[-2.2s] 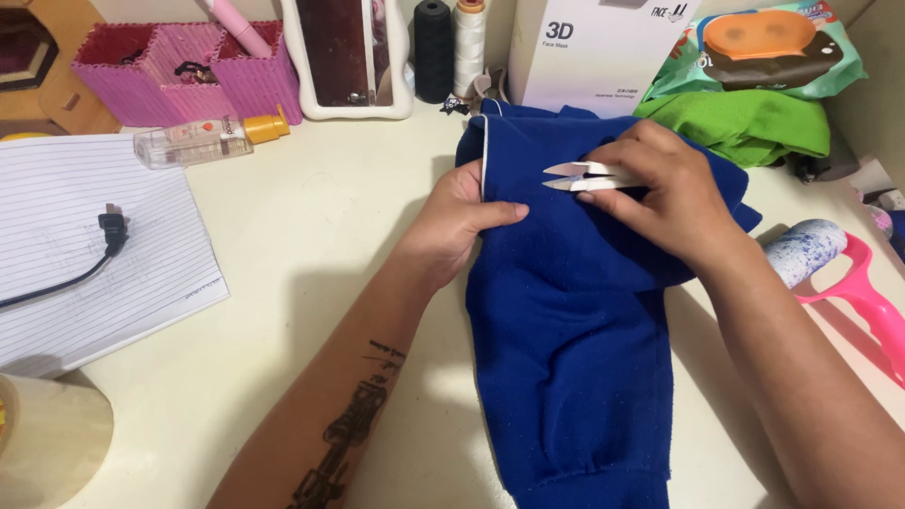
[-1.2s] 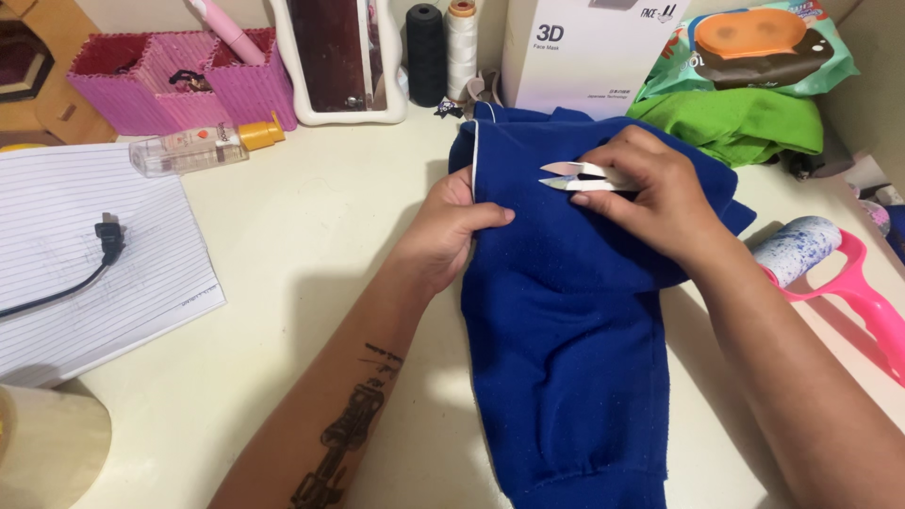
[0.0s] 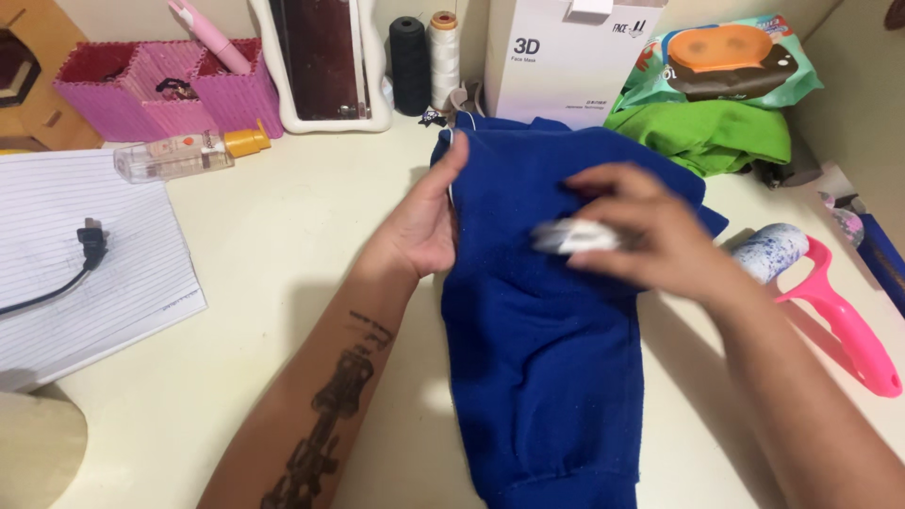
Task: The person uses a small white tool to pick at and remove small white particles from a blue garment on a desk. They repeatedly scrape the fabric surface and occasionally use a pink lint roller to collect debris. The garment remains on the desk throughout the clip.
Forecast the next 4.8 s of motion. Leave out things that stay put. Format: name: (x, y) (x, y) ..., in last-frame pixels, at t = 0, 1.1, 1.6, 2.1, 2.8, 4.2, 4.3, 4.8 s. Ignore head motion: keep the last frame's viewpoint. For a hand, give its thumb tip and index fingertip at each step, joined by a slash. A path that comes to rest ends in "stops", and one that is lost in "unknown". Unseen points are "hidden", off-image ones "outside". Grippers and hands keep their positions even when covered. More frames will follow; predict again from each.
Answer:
white thread snips: (577, 238) (597, 227) (646, 205) (596, 191) (585, 191) (582, 197) (582, 197) (665, 184)
left hand: (455, 136)/(509, 158) (474, 193)/(505, 184) (490, 190)/(496, 182) (503, 187)/(515, 181) (509, 195)/(520, 188) (517, 198)/(529, 178) (517, 199)/(529, 177) (486, 172)/(497, 170)
right hand: (581, 264)/(577, 228) (594, 256)/(607, 228) (640, 226)/(646, 220) (590, 218)/(605, 183) (585, 213)/(590, 185) (587, 214)/(589, 186) (589, 216)/(592, 189) (662, 213)/(669, 188)

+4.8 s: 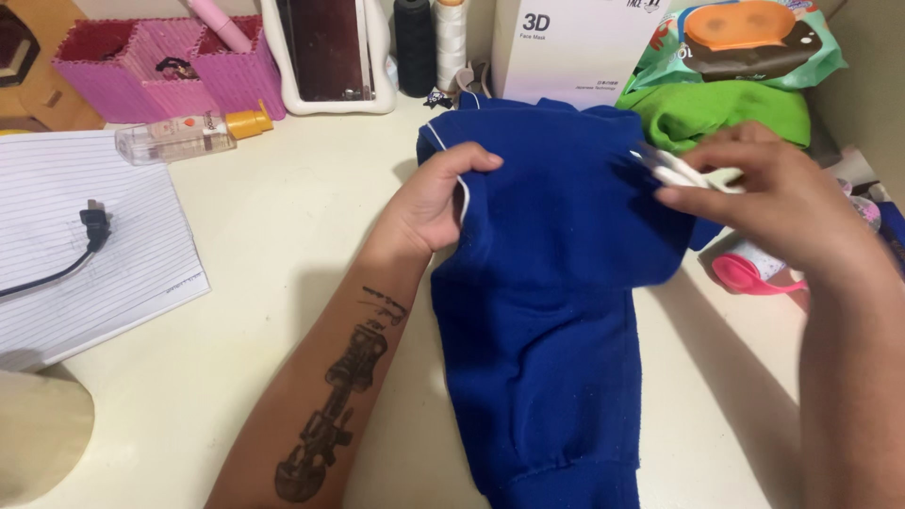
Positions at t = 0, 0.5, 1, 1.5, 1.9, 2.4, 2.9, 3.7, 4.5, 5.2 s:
white thread snips: (677, 173) (711, 139) (724, 135) (571, 168) (549, 181) (544, 181) (554, 186) (547, 188) (537, 184) (520, 185)
left hand: (495, 159)/(506, 156) (439, 138)/(458, 139) (464, 180)/(483, 171) (468, 172)/(488, 170) (470, 178)/(486, 173) (475, 181)/(488, 173) (469, 177)/(486, 167) (473, 178)/(491, 168) (483, 188)/(495, 170) (476, 198)/(484, 181)
right hand: (673, 202)/(682, 177) (704, 149)/(696, 135) (705, 137)/(703, 120) (572, 189)/(574, 153) (547, 204)/(561, 173) (547, 197)/(560, 174) (560, 202)/(571, 178) (548, 204)/(561, 181) (543, 201)/(558, 181) (524, 200)/(538, 179)

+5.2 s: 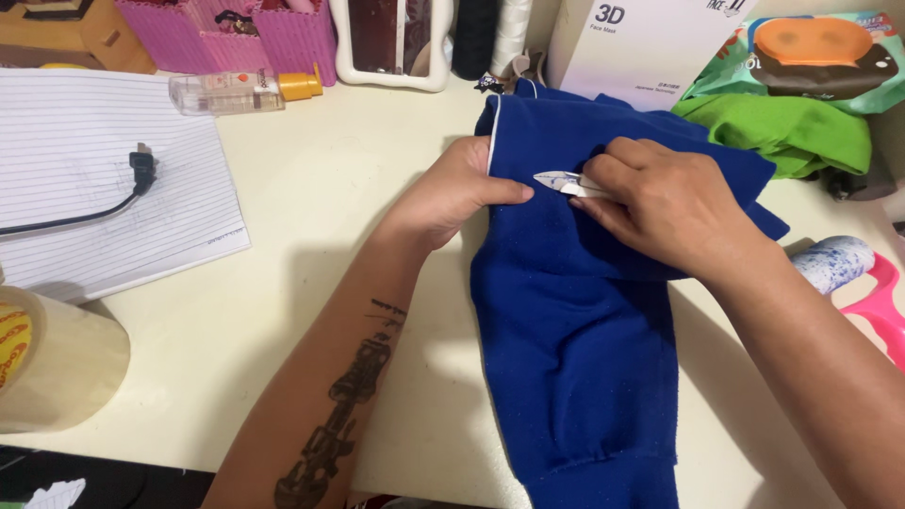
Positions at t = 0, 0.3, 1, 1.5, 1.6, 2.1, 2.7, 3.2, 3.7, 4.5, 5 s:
white thread snips: (577, 185) (578, 186) (642, 205) (629, 205) (626, 203) (623, 203) (635, 206) (618, 210) (618, 206) (620, 203) (619, 190)
left hand: (526, 193)/(536, 175) (526, 194)/(536, 176) (538, 183)/(556, 180) (539, 183)/(558, 181) (538, 183)/(558, 180) (540, 184)/(560, 180) (540, 181)/(562, 176) (546, 184)/(563, 184) (547, 184)/(564, 183) (548, 209)/(565, 177) (541, 205)/(556, 165)
right hand: (580, 201)/(597, 181) (579, 203)/(597, 185) (642, 228)/(659, 190) (629, 223)/(642, 190) (628, 220)/(639, 189) (623, 220)/(636, 188) (636, 224)/(653, 193) (616, 228)/(631, 201) (616, 224)/(631, 196) (618, 223)/(632, 195) (614, 212)/(630, 181)

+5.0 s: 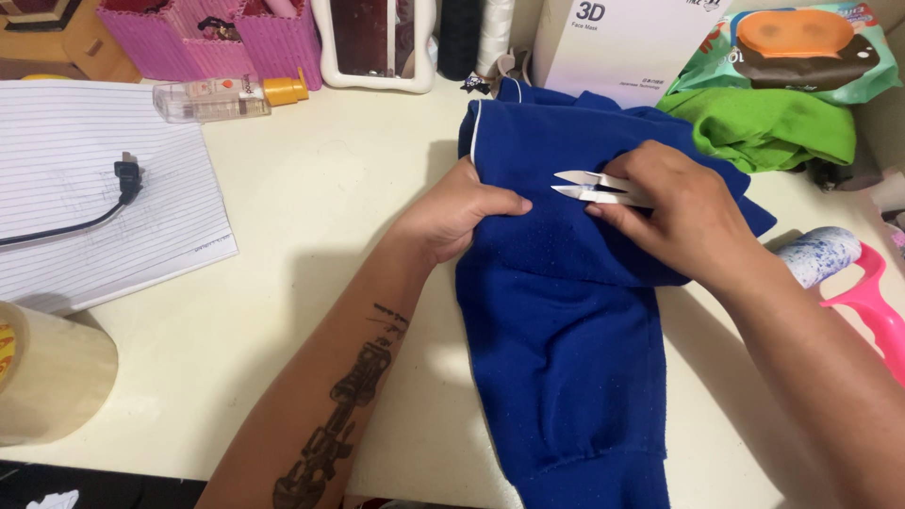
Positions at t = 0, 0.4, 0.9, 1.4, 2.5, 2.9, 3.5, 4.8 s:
white thread snips: (600, 188) (601, 186) (587, 183) (602, 179) (633, 211) (621, 211) (608, 207) (615, 203)
left hand: (524, 205)/(539, 166) (524, 189)/(533, 156) (527, 187)/(538, 158) (516, 187)/(531, 171) (551, 217)/(558, 185) (549, 225)/(557, 182) (542, 210)/(550, 171) (533, 192)/(544, 170)
right hand: (595, 211)/(609, 179) (598, 209)/(616, 181) (592, 201)/(603, 176) (603, 203)/(620, 170) (625, 232)/(639, 203) (619, 228)/(630, 206) (606, 225)/(621, 202) (611, 222)/(627, 196)

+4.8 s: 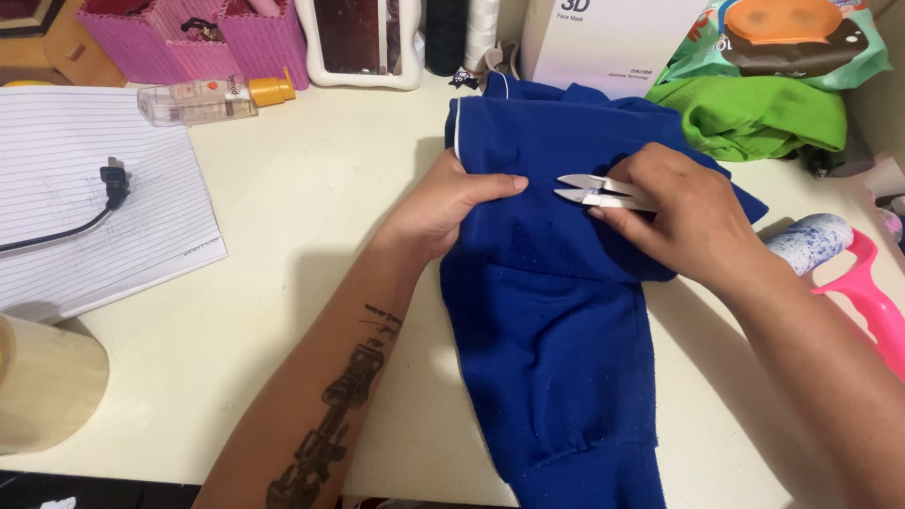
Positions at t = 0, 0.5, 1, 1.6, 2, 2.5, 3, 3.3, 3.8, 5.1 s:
white thread snips: (604, 192) (575, 184) (584, 180) (585, 210) (593, 213) (604, 194) (585, 197) (597, 196) (611, 190) (625, 215)
left hand: (521, 184)/(532, 161) (527, 195)/(534, 153) (528, 193)/(536, 161) (522, 184)/(532, 166) (521, 181)/(526, 173) (512, 177)/(512, 173) (521, 186)/(531, 170) (523, 186)/(535, 166) (548, 206)/(548, 175) (543, 205)/(550, 192)
right hand: (600, 212)/(615, 185) (577, 201)/(590, 179) (581, 202)/(600, 177) (582, 229)/(595, 204) (588, 229)/(605, 205) (595, 217)/(614, 184) (582, 220)/(596, 195) (592, 217)/(605, 189) (606, 216)/(620, 179) (620, 236)/(632, 206)

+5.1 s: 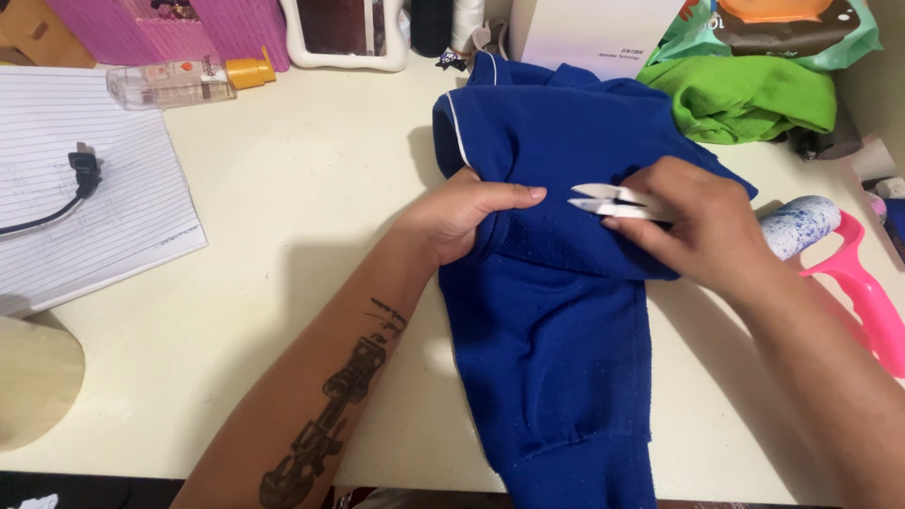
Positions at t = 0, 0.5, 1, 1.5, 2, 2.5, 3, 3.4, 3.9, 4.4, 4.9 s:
white thread snips: (619, 202) (611, 196) (604, 195) (606, 195) (604, 195) (619, 200) (601, 203) (593, 203) (587, 201) (587, 201) (599, 189)
left hand: (537, 192)/(543, 180) (535, 200)/(546, 176) (541, 205)/(551, 177) (543, 204)/(548, 172) (542, 202)/(552, 186) (539, 203)/(546, 184) (540, 211)/(551, 186) (542, 212)/(553, 188) (529, 205)/(537, 174) (533, 210)/(543, 167) (528, 189)/(538, 170)
right hand: (614, 223)/(627, 193) (604, 220)/(617, 192) (602, 219)/(614, 194) (602, 217)/(616, 188) (600, 213)/(615, 188) (613, 225)/(624, 189) (594, 219)/(605, 195) (593, 218)/(602, 193) (583, 220)/(593, 190) (585, 214)/(598, 194) (590, 213)/(598, 182)

